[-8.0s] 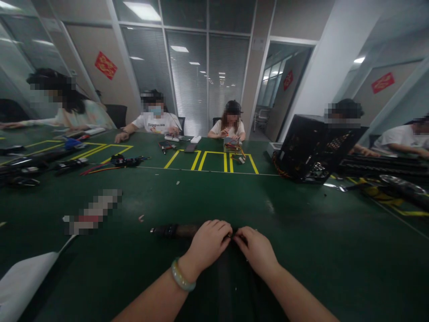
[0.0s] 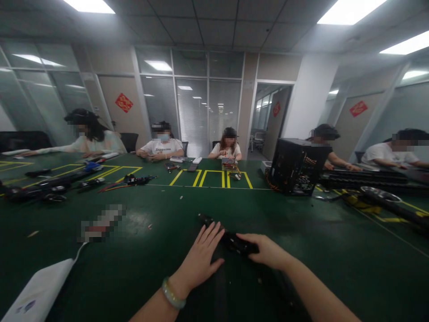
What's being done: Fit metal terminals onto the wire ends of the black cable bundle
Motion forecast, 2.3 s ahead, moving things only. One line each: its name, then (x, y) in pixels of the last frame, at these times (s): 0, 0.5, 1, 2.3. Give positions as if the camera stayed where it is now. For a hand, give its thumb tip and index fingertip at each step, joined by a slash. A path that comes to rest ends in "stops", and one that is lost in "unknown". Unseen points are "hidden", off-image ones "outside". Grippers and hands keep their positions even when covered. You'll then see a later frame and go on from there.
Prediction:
black sleeved cable bundle: (228, 238) (212, 234) (205, 237) (207, 234)
left hand: (223, 259)/(226, 232) (223, 248)/(224, 228) (222, 244)/(220, 230) (231, 241)/(230, 238)
right hand: (253, 257)/(239, 234) (242, 263)/(238, 251) (240, 244)/(240, 246) (243, 232)/(241, 235)

